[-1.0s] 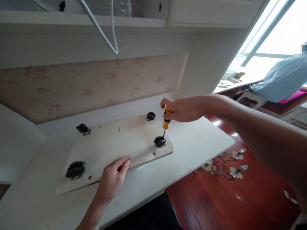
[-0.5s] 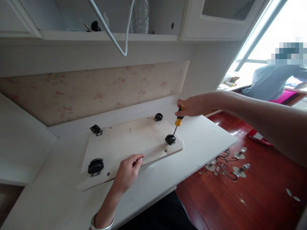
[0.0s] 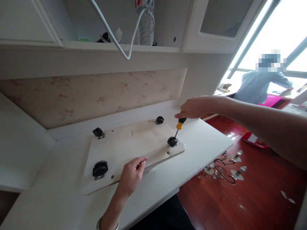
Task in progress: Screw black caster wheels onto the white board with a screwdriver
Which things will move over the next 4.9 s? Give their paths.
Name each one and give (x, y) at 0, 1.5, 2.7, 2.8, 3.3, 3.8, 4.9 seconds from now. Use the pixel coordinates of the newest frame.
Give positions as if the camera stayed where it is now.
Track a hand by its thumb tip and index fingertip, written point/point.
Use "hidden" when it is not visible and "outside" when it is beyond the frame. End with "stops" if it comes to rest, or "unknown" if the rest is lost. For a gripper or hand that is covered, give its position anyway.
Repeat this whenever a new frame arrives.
right hand: (177, 120)/(181, 115) (177, 122)/(180, 119) (176, 124)/(174, 119) (176, 123)/(178, 119) (175, 124)/(175, 119) (178, 125)/(177, 120) (180, 121)/(180, 119)

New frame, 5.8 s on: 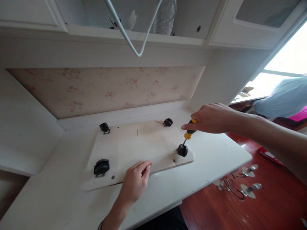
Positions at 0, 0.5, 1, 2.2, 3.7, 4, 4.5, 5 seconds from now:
yellow and black screwdriver: (189, 132) (189, 130) (190, 132) (187, 159) hidden (160, 161) (157, 159) (157, 159)
white board with black caster wheels: (138, 150) (138, 150) (138, 150) hidden (174, 124) stops
right hand: (186, 128)/(201, 126) (192, 129)/(193, 124) (189, 130)/(194, 124) (200, 168)/(198, 163) unknown

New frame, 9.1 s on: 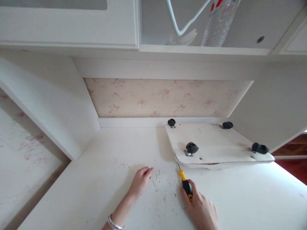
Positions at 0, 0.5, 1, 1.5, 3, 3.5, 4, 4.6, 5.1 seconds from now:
yellow and black screwdriver: (184, 181) (184, 181) (184, 181) (184, 181) (186, 179) (217, 198) (224, 190) (242, 169) (178, 154)
white board with black caster wheels: (212, 142) (212, 142) (212, 142) (212, 142) (212, 142) (212, 142) (212, 141) (202, 146) (192, 150)
left hand: (153, 168)/(148, 178) (153, 168)/(148, 178) (153, 168)/(148, 178) (154, 168)/(148, 179) (155, 168)/(149, 178) (158, 167)/(153, 177) (183, 152)/(182, 160) (168, 163)/(165, 170) (153, 171)/(152, 179)
right hand: (184, 187)/(186, 183) (184, 187)/(186, 183) (184, 187)/(186, 183) (184, 187)/(186, 183) (188, 185)/(188, 182) (225, 196)/(224, 197) unknown

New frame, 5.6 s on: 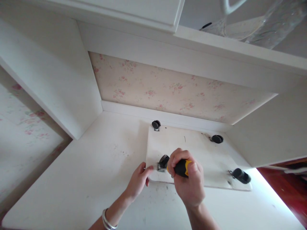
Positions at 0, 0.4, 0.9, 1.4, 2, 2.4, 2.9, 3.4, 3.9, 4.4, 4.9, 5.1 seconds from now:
yellow and black screwdriver: (176, 167) (174, 166) (169, 171) (164, 156) (164, 157) stops
left hand: (152, 166)/(149, 173) (152, 166)/(150, 172) (153, 166)/(150, 172) (151, 168)/(150, 174) (152, 168)/(152, 174) (151, 170)/(150, 180) (151, 170)/(150, 180) (151, 170)/(150, 180) stops
right hand: (191, 162)/(175, 167) (189, 159)/(173, 166) (173, 167)/(163, 173) (156, 147)/(165, 149) (162, 154)/(167, 152) (164, 157)/(171, 156) (165, 159)/(170, 156) (162, 161)/(166, 155) (159, 157)/(169, 151) (165, 161)/(167, 157) (160, 163)/(166, 156) (163, 157)/(167, 154)

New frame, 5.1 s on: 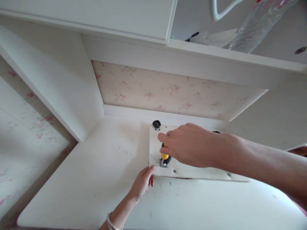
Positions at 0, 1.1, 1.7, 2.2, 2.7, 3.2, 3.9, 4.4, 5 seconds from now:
yellow and black screwdriver: (166, 151) (166, 152) (165, 151) (168, 151) (166, 151) (167, 154) (168, 151) (183, 153) hidden
small metal screw: hidden hidden hidden hidden hidden hidden hidden (159, 163) (150, 162)
left hand: (155, 166)/(154, 178) (155, 166)/(154, 179) (154, 166)/(154, 179) (154, 166)/(154, 180) (154, 166)/(154, 179) (154, 166)/(154, 181) (154, 166)/(154, 182) (150, 168)/(151, 179) (148, 167)/(149, 171)
right hand: (164, 149)/(167, 147) (164, 151)/(164, 146) (164, 146)/(167, 143) (162, 152)/(163, 142) (162, 146)/(169, 142) (170, 157)/(166, 154) (166, 152)/(167, 145) (192, 152)/(185, 151) unknown

